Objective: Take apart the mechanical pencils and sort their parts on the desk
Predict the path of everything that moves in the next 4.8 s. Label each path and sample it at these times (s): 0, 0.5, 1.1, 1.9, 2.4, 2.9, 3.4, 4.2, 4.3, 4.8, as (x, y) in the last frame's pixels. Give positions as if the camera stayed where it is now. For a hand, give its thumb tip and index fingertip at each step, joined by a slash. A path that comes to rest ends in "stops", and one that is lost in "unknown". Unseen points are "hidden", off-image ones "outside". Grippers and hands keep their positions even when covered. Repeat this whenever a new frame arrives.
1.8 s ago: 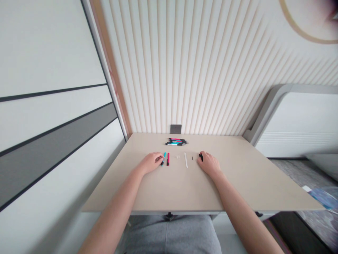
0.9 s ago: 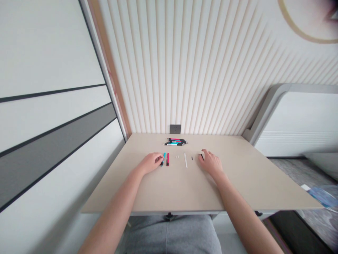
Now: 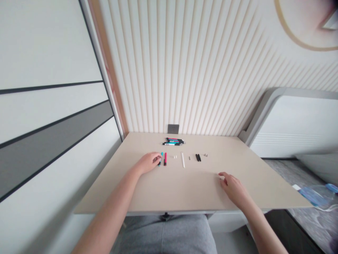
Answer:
white mechanical pencil barrel with black clip: (170, 145) (170, 145) (170, 145) (170, 145) (169, 146) (168, 153) (170, 155) stops
small metal spring: (222, 180) (194, 159) (189, 158) stops
left hand: (160, 159)/(162, 160) (161, 161)/(163, 160) (165, 166)/(167, 159) (165, 166)/(167, 161) (164, 168)/(166, 160) (160, 156)/(163, 147) (163, 158)/(164, 155) stops
right hand: (223, 180)/(219, 175) (197, 159)/(194, 161) (192, 158)/(190, 159) (183, 147)/(179, 145) (179, 146)/(179, 145) (182, 153)/(180, 154) (184, 156)/(181, 156) (185, 156)/(184, 156) (185, 156)/(183, 153) (186, 155)/(183, 158)

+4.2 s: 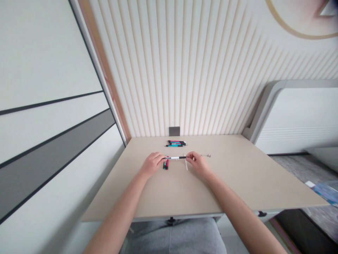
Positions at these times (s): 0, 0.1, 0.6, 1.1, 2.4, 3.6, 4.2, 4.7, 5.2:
white mechanical pencil barrel with black clip: (173, 158) (173, 158) (173, 157) (172, 158) (174, 158) (173, 162) (172, 165) (155, 149) (159, 160)
black pencil grip: (182, 157) (183, 157) (183, 156) (182, 158) (187, 159) (185, 170) stops
left hand: (166, 160)/(167, 159) (165, 160)/(167, 159) (165, 159)/(166, 158) (165, 160)/(167, 158) (166, 160)/(168, 159) (168, 164)/(169, 163) (169, 163)/(169, 163) (154, 151)/(154, 150) (161, 166)/(163, 165)
right hand: (188, 158)/(186, 158) (187, 158)/(186, 155) (188, 157)/(185, 160) (188, 157)/(185, 161) (186, 162)/(181, 158) (182, 166)/(180, 159) (179, 170)/(178, 171) (185, 162)/(182, 164) (182, 167)/(178, 168)

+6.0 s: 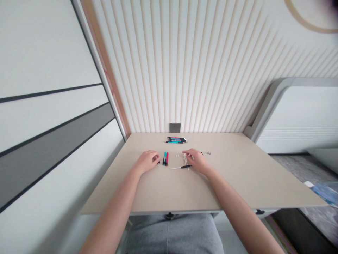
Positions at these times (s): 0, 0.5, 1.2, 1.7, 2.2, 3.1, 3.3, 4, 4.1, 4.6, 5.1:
black pencil grip: (184, 167) (184, 167) (184, 167) (184, 167) (183, 166) (187, 152) (190, 149) (191, 163) (191, 164) (191, 164) (192, 167)
thin white lead tube: (176, 168) (176, 168) (176, 168) (176, 168) (175, 168) (174, 160) (174, 159) (171, 155) stops
left hand: (159, 158)/(159, 160) (157, 158)/(157, 160) (159, 159)/(160, 161) (160, 159)/(162, 158) (164, 158)/(166, 158) (169, 162)/(169, 164) (169, 162)/(168, 164) (167, 159)/(166, 162) stops
right hand: (188, 157)/(182, 155) (185, 156)/(184, 156) (181, 156)/(178, 153) (183, 155)/(180, 152) (186, 166)/(185, 167) (190, 151)/(190, 151) (194, 149)/(192, 148) (185, 165)/(183, 161) (186, 166)/(184, 162) (186, 165)/(185, 163) (188, 160)/(184, 160)

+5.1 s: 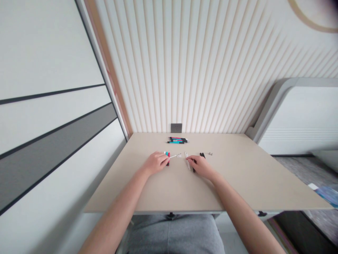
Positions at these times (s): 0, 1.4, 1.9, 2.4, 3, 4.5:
black pencil grip: (194, 167) (189, 168) (198, 160) (199, 165) stops
thin white lead tube: (173, 157) (180, 160) (180, 159) (187, 157) stops
left hand: (169, 159)/(167, 162) (176, 164)/(172, 167) (176, 165)/(172, 168) (189, 165)/(183, 167) (187, 172)/(188, 167) (191, 171)/(189, 169)
right hand: (190, 160)/(185, 160) (186, 158)/(183, 159) (197, 150)/(196, 153) (196, 157)/(198, 162) stops

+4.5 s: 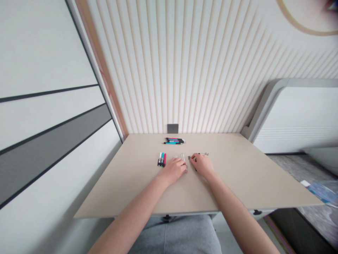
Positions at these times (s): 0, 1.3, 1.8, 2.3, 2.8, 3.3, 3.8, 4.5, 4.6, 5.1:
black pencil grip: (195, 166) (193, 164) (180, 158) (174, 161) stops
thin white lead tube: (182, 158) (178, 164) stops
silver pencil tip cone: hidden hidden hidden (179, 161) (178, 164) (187, 154) (213, 154) (209, 158) (209, 158) (210, 155)
left hand: (187, 171)/(185, 170) (188, 172)/(186, 170) (180, 159)/(180, 158) (172, 165)/(172, 164) (172, 164)/(172, 163) (171, 163)/(170, 165) (171, 164)/(172, 164) stops
right hand: (192, 159)/(192, 161) (190, 153)/(190, 158) (187, 153)/(182, 155) (181, 162)/(181, 168) (179, 164)/(178, 168) (188, 155)/(186, 151) (217, 155)/(212, 155) (211, 158)/(210, 159) (211, 158)/(211, 159) (212, 156)/(209, 153)

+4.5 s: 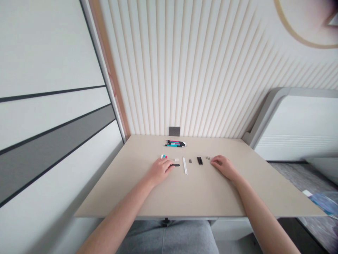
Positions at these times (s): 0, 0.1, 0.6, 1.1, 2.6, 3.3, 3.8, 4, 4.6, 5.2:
black pencil grip: (176, 165) (177, 165) (176, 166) (177, 166) (183, 171) (206, 156) (203, 160) (203, 160) (202, 160) hidden
left hand: (173, 167)/(174, 167) (173, 167)/(174, 166) (173, 167)/(174, 167) (173, 167)/(174, 167) (181, 175)/(180, 175) (177, 172)/(177, 173) (161, 157)/(163, 157) (156, 157)/(158, 157) (159, 160)/(161, 160) (159, 160)/(161, 160)
right hand: (213, 163)/(211, 163) (213, 162)/(212, 163) (214, 160)/(210, 157) (213, 160)/(210, 157) (189, 171)/(186, 170) (205, 157)/(205, 155) (205, 163)/(203, 158) (206, 162)/(203, 158) (204, 161)/(202, 158) (187, 149)/(183, 148)

